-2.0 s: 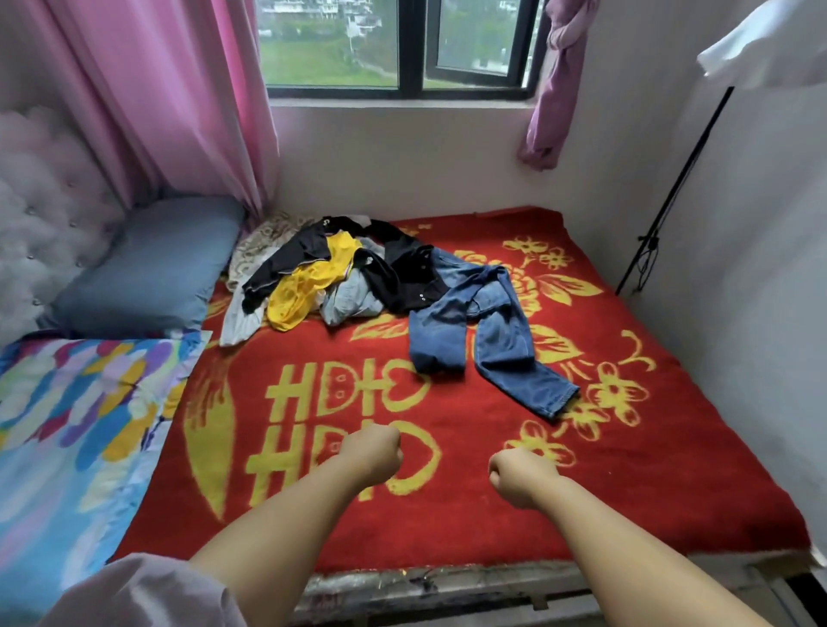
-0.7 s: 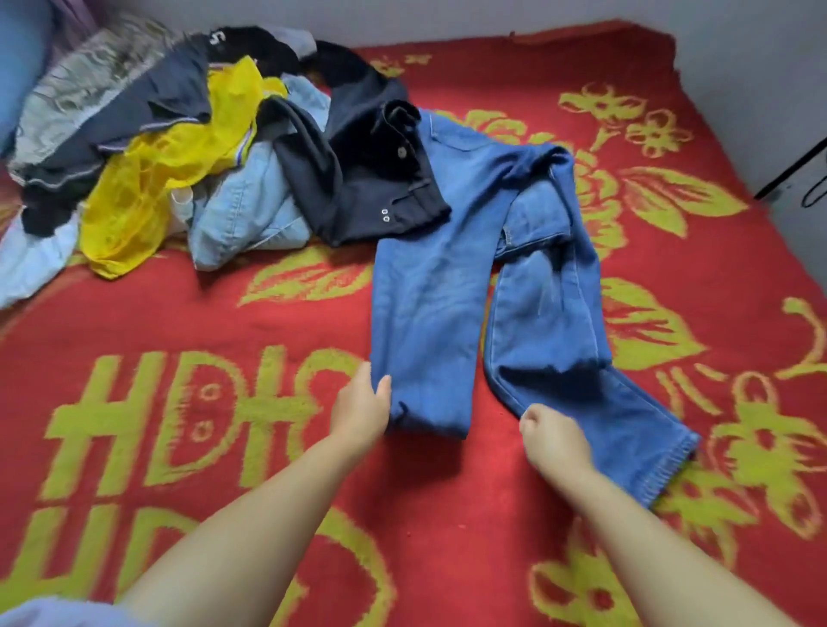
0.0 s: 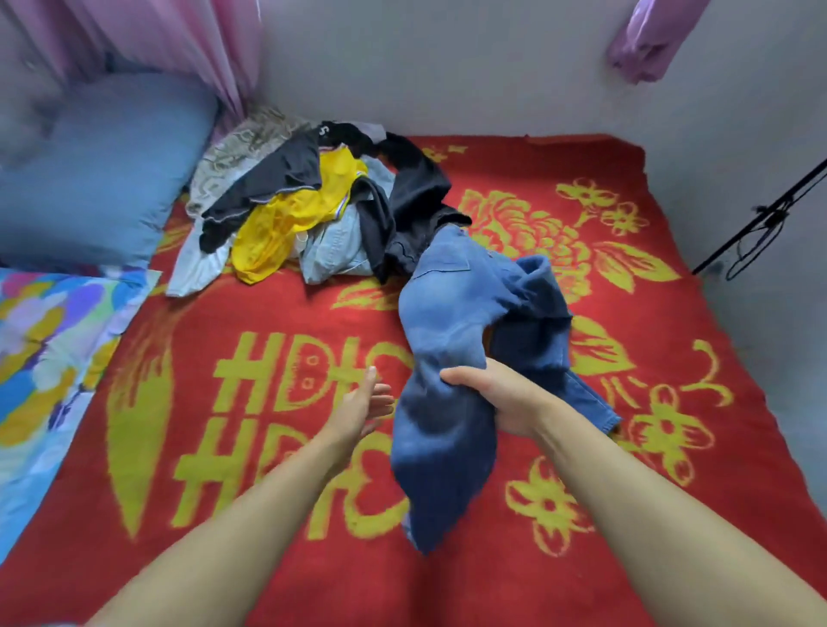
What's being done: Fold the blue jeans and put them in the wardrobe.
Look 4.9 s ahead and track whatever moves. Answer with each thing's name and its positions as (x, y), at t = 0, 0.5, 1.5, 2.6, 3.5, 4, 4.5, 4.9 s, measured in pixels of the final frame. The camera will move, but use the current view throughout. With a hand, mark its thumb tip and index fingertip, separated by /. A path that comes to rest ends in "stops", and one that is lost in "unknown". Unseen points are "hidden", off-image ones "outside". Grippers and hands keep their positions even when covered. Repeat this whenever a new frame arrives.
blue jeans: (463, 343) (475, 422) (402, 432) (106, 355) (406, 454) (440, 452) (448, 456) (504, 458)
left hand: (375, 371)/(397, 394) (442, 387)/(451, 388) (288, 308)/(346, 341) outside (524, 558)/(522, 556) (539, 524)/(531, 506) (554, 555)/(532, 502) (653, 544)/(642, 522)
right hand: (438, 376)/(427, 370) (513, 358)/(509, 373) (390, 359)/(400, 365) outside (557, 464)/(542, 461) (505, 416)/(509, 420) (530, 417)/(543, 421) (655, 430)/(662, 414)

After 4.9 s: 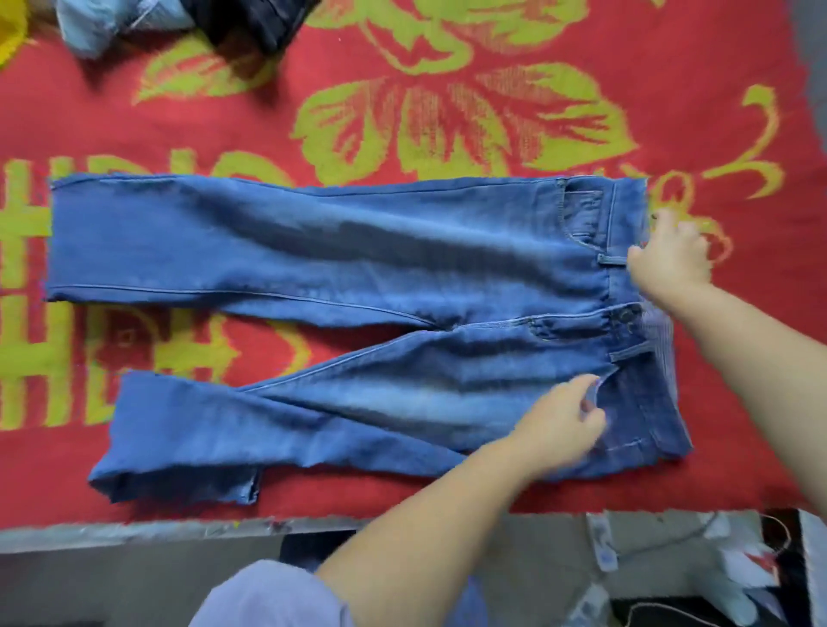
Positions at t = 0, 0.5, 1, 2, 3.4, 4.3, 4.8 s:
blue jeans: (401, 317) (385, 306) (262, 267) (230, 327) (231, 316) (259, 401) (305, 394)
left hand: (594, 413)/(589, 380) (170, 332)/(172, 289) outside (93, 408)/(84, 396) (15, 265)/(27, 223) outside/(17, 437) (353, 385)/(346, 369)
right hand: (638, 249)/(657, 223) (320, 310)/(312, 293) (327, 293)/(324, 285) (169, 432)/(169, 425) (216, 222)/(210, 193) (207, 478)/(208, 469) (507, 261)/(494, 258)

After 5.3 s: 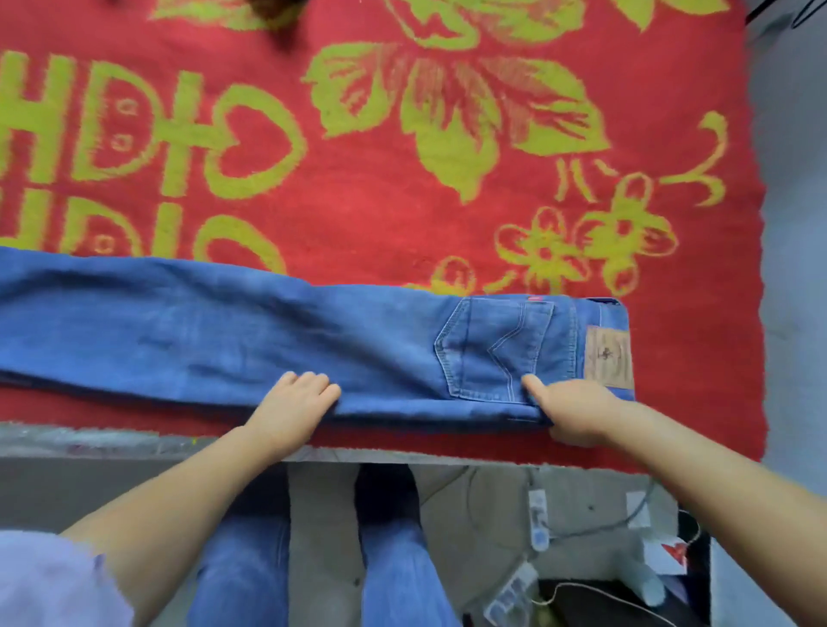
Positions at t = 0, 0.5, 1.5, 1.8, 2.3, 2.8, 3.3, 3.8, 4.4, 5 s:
blue jeans: (297, 343) (325, 356) (271, 342) (217, 328) (224, 332) (156, 332) (65, 324) (80, 319) (85, 311) (90, 308)
left hand: (297, 416)/(319, 404) (443, 422)/(456, 373) (381, 289)/(418, 302) (295, 323)/(296, 317) (348, 349)/(326, 301) (236, 296)/(275, 297) (65, 325)/(39, 291) (52, 322)/(41, 331) (59, 332)/(36, 343) (117, 338)/(67, 293)
right hand: (556, 418)/(532, 384) (577, 370)/(588, 369) (393, 350)/(402, 294) (312, 356)/(312, 332) (403, 326)/(428, 277) (293, 318)/(319, 279) (124, 318)/(123, 264) (124, 208)/(143, 227) (56, 167)/(86, 179) (226, 245)/(255, 237)

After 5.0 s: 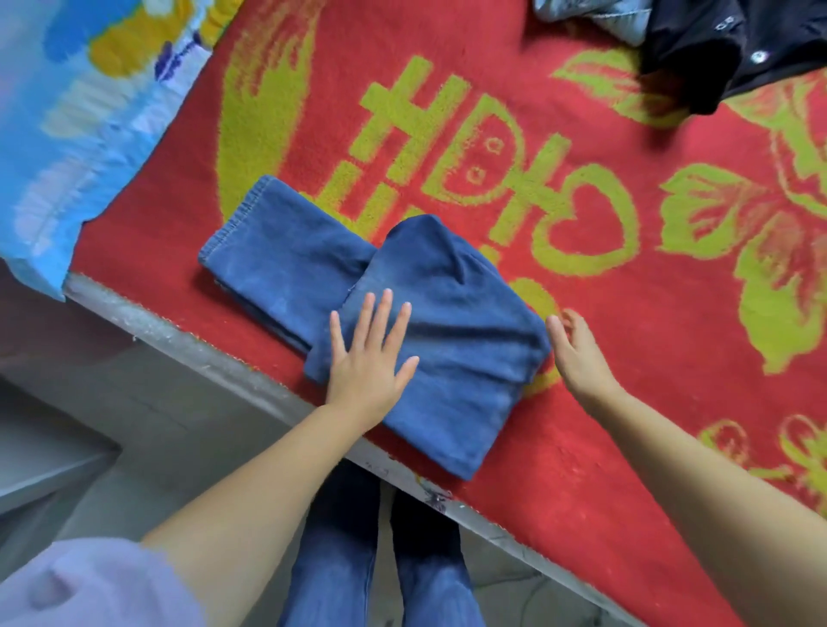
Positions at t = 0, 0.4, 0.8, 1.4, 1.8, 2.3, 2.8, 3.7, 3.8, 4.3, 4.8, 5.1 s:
blue jeans: (407, 323) (414, 336) (218, 220) (240, 232) (217, 217) (251, 224) (87, 263) outside outside outside outside outside
left hand: (412, 359)/(399, 303) (433, 306)/(424, 277) (38, 209)/(121, 190) (144, 223)/(147, 239) (230, 240)/(160, 210) (310, 301)/(274, 258) (92, 337)/(36, 252) unknown
right hand: (545, 319)/(554, 313) (491, 340)/(470, 338) (221, 260)/(221, 208) (257, 133)/(273, 141) (276, 202)/(232, 180) (345, 261)/(284, 244) (156, 255)/(43, 232) unknown

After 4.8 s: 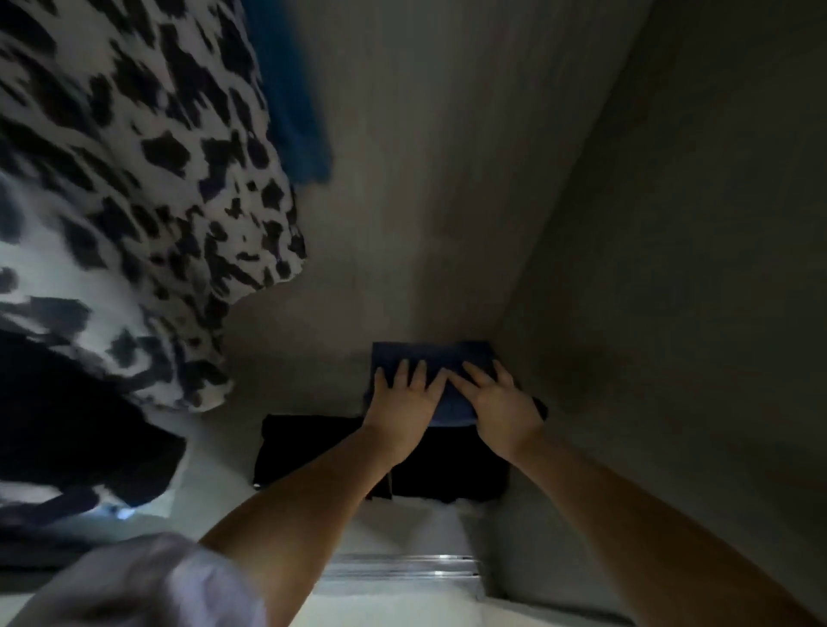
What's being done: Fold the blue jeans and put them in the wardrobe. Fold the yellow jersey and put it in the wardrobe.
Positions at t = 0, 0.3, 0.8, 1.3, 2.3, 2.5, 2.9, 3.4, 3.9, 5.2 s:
blue jeans: (443, 381) (464, 419) (458, 434) (455, 450) (455, 450) (455, 450) hidden hidden hidden hidden
left hand: (422, 404)/(439, 360) (444, 458)/(462, 426) (444, 502)/(451, 448) (465, 366)/(454, 360) outside unknown
right hand: (480, 404)/(448, 365) (477, 466)/(468, 428) (471, 497)/(473, 453) (486, 378)/(491, 379) outside unknown

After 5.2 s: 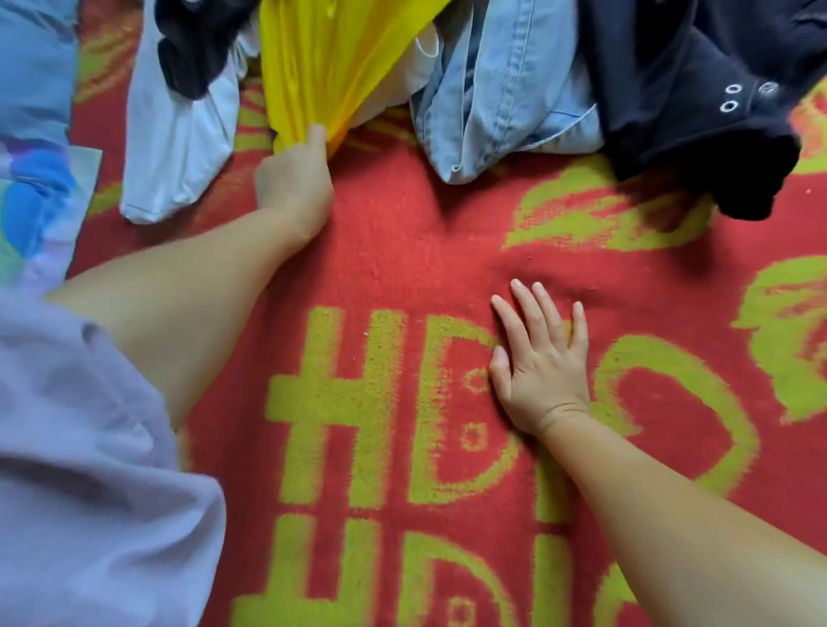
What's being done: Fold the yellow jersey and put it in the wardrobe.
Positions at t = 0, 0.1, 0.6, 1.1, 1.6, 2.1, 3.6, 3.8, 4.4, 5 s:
yellow jersey: (336, 58) (358, 93) (420, 447) hidden hidden hidden hidden hidden hidden hidden
left hand: (299, 162)/(309, 146) (332, 228)/(338, 215) outside unknown
right hand: (497, 345)/(499, 295) (498, 345)/(499, 294) (510, 582)/(458, 505) unknown

